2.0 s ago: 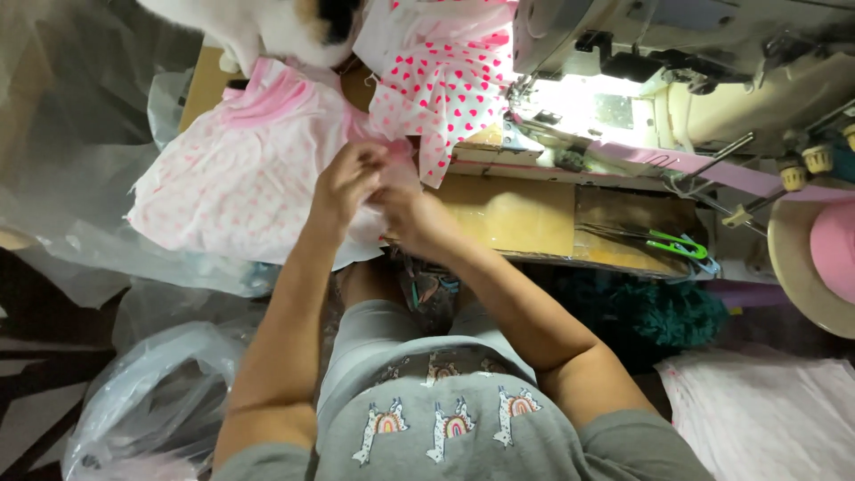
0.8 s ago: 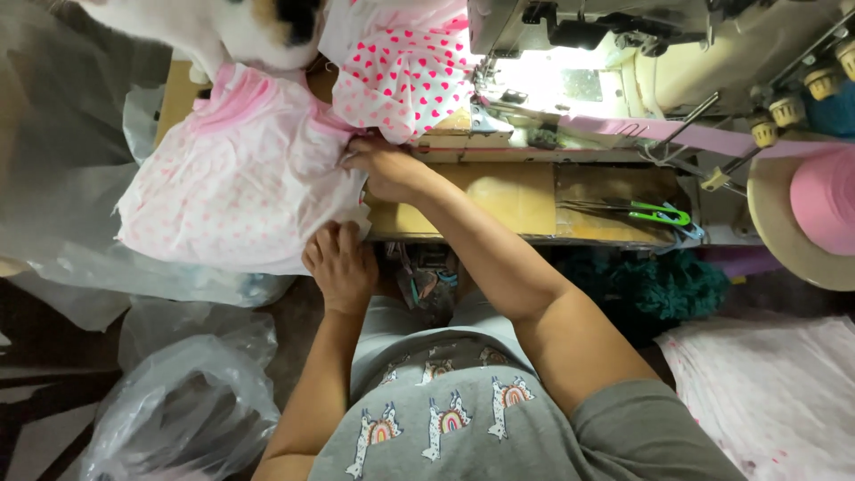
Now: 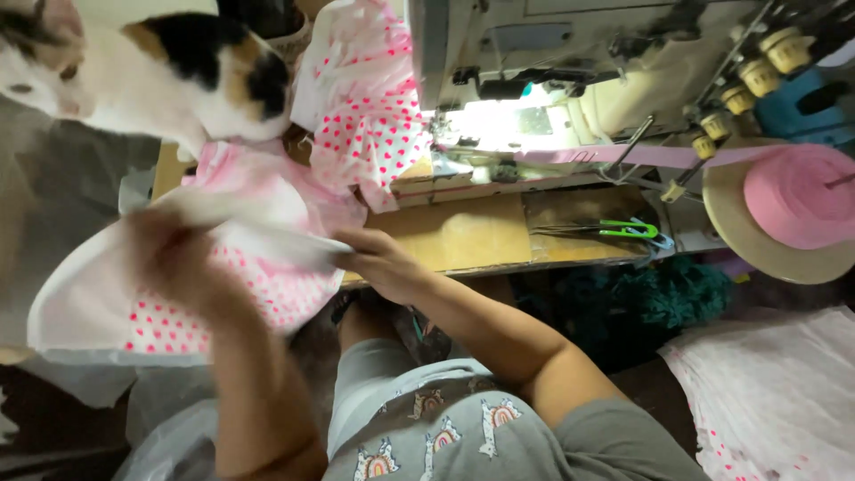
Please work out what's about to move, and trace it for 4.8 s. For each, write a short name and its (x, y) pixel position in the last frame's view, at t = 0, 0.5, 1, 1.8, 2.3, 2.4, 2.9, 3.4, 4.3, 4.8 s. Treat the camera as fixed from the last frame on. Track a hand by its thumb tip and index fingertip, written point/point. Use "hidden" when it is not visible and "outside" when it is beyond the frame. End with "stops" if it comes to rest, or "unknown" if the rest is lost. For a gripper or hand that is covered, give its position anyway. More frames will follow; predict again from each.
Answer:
white shirt with pink hearts: (200, 274) (375, 234) (412, 210) (397, 181) (393, 180) (392, 176) (380, 134) (361, 115) stops
white shirt with pink hearts: hidden (220, 240) (220, 240) (220, 240) (220, 240) (220, 240) (220, 240) (220, 240) (223, 244) (273, 242)
left hand: (219, 229)/(196, 231) (433, 189)/(435, 160) (413, 198)/(415, 182) (366, 111)/(356, 109) (398, 249)/(424, 215) (398, 250)/(422, 218) (370, 151)/(391, 148) (334, 202)/(324, 193) (310, 304)/(304, 303) (369, 186)/(364, 174)
right hand: (339, 255)/(333, 238) (474, 239)/(473, 246) (473, 231)/(477, 236) (453, 219)/(453, 225) (461, 226)/(461, 200) (464, 229)/(466, 200) (453, 182)/(444, 173) (408, 205)/(397, 194) (336, 251)/(325, 233) (417, 256)/(409, 236)

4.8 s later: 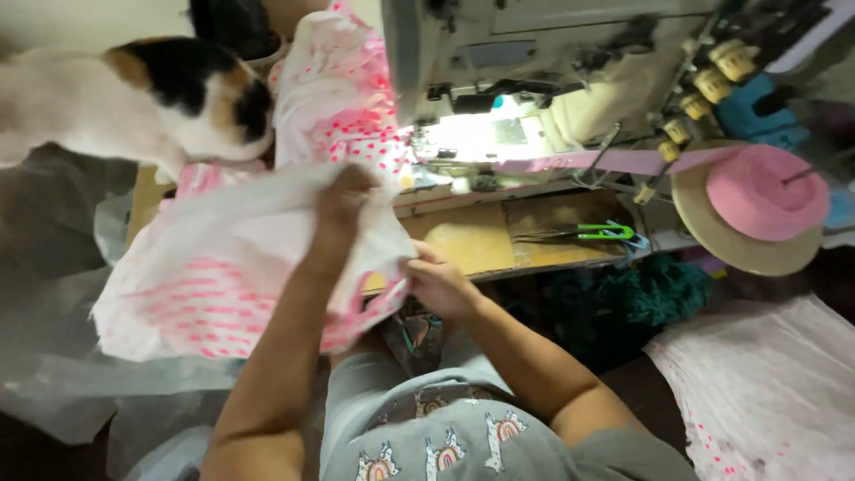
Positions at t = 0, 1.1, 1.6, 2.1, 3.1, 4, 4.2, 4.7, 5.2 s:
white shirt with pink hearts: (254, 261) (388, 225) (395, 213) (386, 198) (349, 154) (334, 147) stops
white shirt with pink hearts: hidden (198, 265) (198, 265) (198, 265) (198, 265) (208, 271) (189, 302) (369, 256) (385, 249)
left hand: (348, 200)/(342, 189) (360, 246)/(358, 225) (371, 188)/(345, 155) (368, 190)/(363, 160) (334, 151)/(345, 118) (227, 319)/(216, 329) (266, 242)/(256, 243) (407, 195)/(408, 173) (426, 199)/(419, 166)
right hand: (399, 267)/(390, 248) (462, 247)/(461, 249) (451, 268)/(448, 265) (439, 241)/(435, 228) (427, 189)/(418, 173) (303, 259)/(293, 238) (350, 277)/(342, 263) (448, 254)/(444, 251) (460, 244)/(459, 242)

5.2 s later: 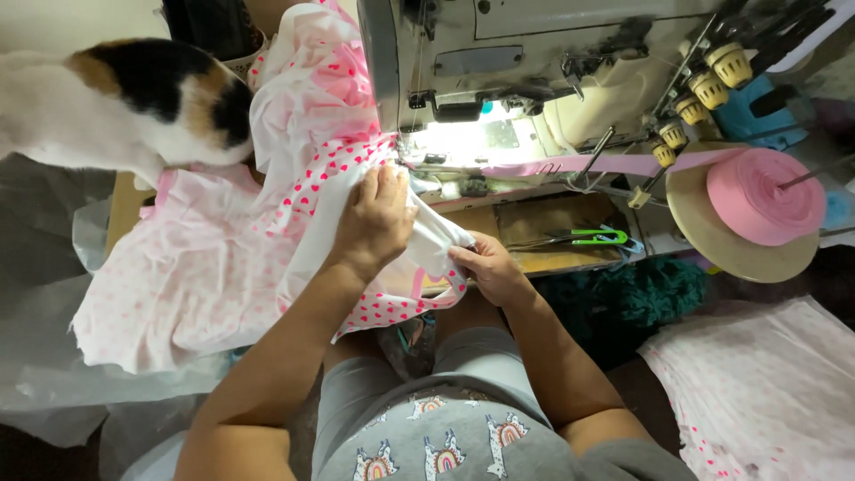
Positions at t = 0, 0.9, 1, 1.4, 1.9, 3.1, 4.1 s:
white shirt with pink hearts: (374, 254) (366, 232) (369, 223) (366, 203) (371, 199) hidden (327, 153)
white shirt with pink hearts: (180, 274) (180, 274) (180, 274) (180, 274) (180, 274) (180, 274) (176, 300)
left hand: (413, 205)/(405, 171) (355, 192)/(329, 177) (350, 175)/(325, 164) (343, 142)/(338, 126) (361, 255)/(383, 224) unknown
right hand: (449, 250)/(448, 248) (438, 267)/(438, 274) (437, 263)/(436, 270) (428, 231)/(425, 232) (438, 235)/(432, 210) (570, 253)/(571, 231) (278, 292)/(271, 264)

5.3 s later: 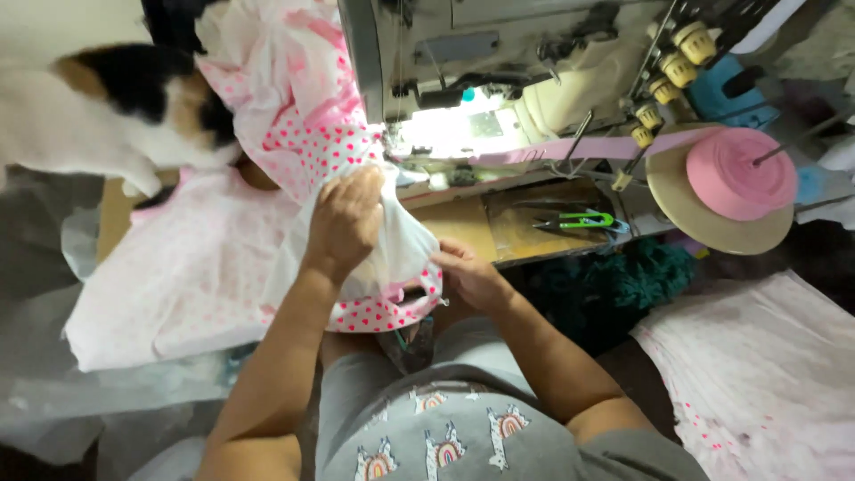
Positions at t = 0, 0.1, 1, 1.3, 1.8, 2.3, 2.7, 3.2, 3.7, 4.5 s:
white shirt with pink hearts: (367, 254) (372, 261) (363, 220) (356, 207) (344, 204) (318, 147) (300, 143) stops
white shirt with pink hearts: (180, 274) (180, 274) (180, 274) (180, 274) (180, 274) (180, 274) (174, 281) (176, 283) (340, 275) (379, 240)
left hand: (378, 208)/(384, 180) (379, 204)/(385, 177) (339, 187)/(317, 177) (327, 141)/(305, 115) (342, 243)/(363, 216) (310, 142)/(324, 122) (288, 313)/(280, 304) (242, 339)/(236, 336) (373, 210)/(385, 185) (345, 244)/(345, 223)
right hand: (427, 259)/(421, 252) (435, 253)/(433, 259) (432, 260)/(434, 270) (414, 237)/(412, 245) (422, 235)/(415, 207) (399, 187)/(394, 179) (305, 194)/(304, 192) (286, 256)/(269, 228) (405, 258)/(398, 250) (441, 252)/(444, 256)

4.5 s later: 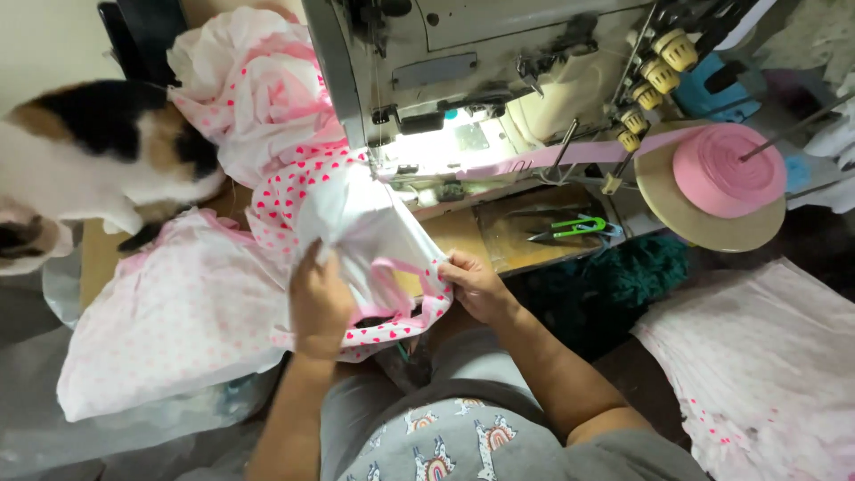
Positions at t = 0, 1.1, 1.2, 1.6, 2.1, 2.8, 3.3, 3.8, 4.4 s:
white shirt with pink hearts: (367, 261) (335, 231) (329, 215) (305, 174) (283, 155) (283, 155) (283, 155) (283, 155) hidden
white shirt with pink hearts: (174, 321) (174, 321) (174, 321) (174, 321) (170, 317) (150, 327) (320, 270) (360, 256) (346, 225)
left hand: (334, 264)/(332, 243) (333, 259)/(351, 240) (325, 232)/(334, 226) (296, 187)/(287, 157) (271, 352)/(274, 354) (219, 233)/(219, 222) (387, 216)/(379, 188) (331, 272)/(331, 268) (312, 171)/(302, 161)
right hand: (432, 265)/(436, 270) (412, 249)/(405, 221) (403, 230)/(395, 211) (380, 216)/(371, 201) (280, 266)/(272, 264) (332, 291)/(320, 265) (441, 259)/(444, 268) (440, 281)/(443, 289) (411, 251)/(411, 256)

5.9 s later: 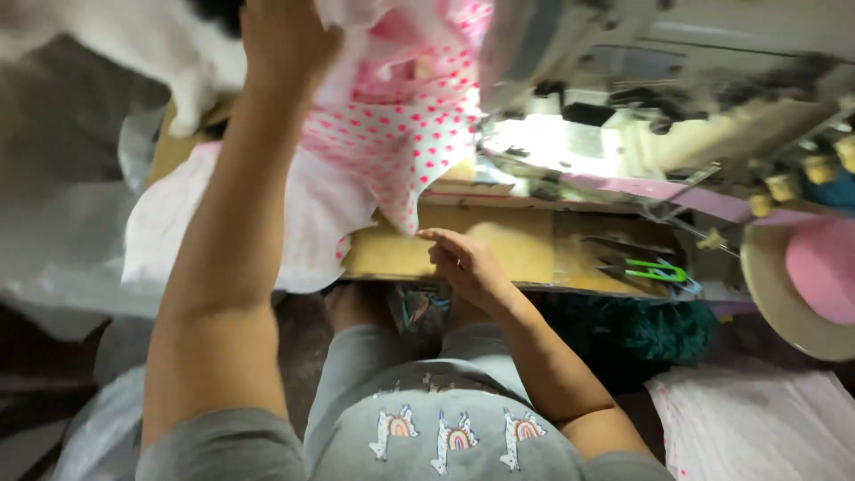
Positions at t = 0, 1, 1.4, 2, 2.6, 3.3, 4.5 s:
white shirt with pink hearts: (387, 114) (407, 81) stops
white shirt with pink hearts: (234, 220) (234, 224) (281, 232) (435, 235) (445, 199) (423, 224) (424, 232)
left hand: (330, 65)/(306, 14) (232, 271)/(230, 274) (333, 135)/(333, 144) (493, 180)/(496, 151) (403, 159)/(386, 144) (437, 344)/(448, 312) (445, 251)/(446, 240)
right hand: (432, 251)/(422, 232) (331, 192)/(311, 155) (435, 247)/(434, 228) (516, 247)/(516, 246) (501, 275)/(499, 279) (472, 235)/(470, 221) (492, 242)/(496, 206)

